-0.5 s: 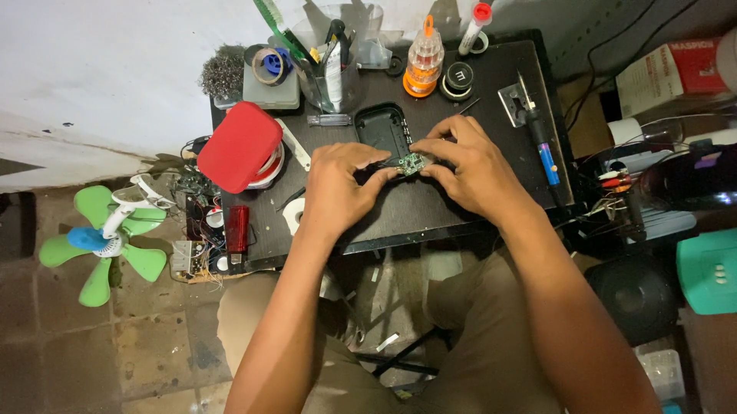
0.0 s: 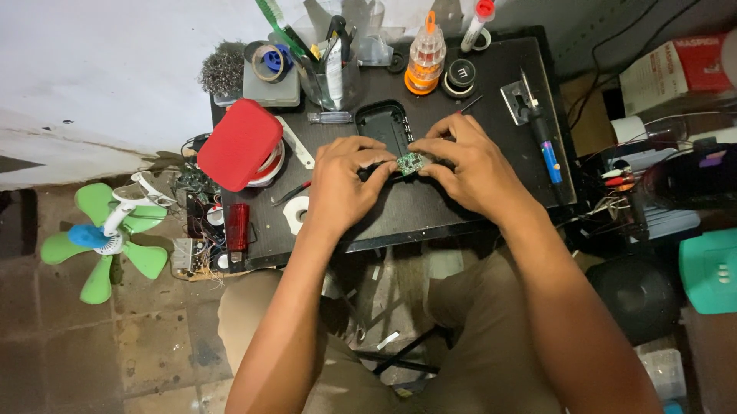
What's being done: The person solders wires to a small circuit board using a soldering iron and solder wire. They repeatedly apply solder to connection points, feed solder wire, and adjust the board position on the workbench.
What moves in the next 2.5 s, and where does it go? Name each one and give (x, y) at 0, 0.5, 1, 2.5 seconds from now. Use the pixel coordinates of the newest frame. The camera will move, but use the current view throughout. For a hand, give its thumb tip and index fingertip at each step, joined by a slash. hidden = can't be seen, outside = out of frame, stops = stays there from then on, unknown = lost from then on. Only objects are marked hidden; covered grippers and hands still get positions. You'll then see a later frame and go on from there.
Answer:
black tweezers: (366, 171) (355, 162) (351, 168) (327, 170)
left hand: (392, 162)/(395, 161) (376, 148)/(383, 141) (374, 161)/(378, 144) (315, 161)/(306, 139)
right hand: (421, 170)/(413, 150) (420, 172)/(413, 151) (427, 170)/(418, 148) (427, 174)/(425, 138)

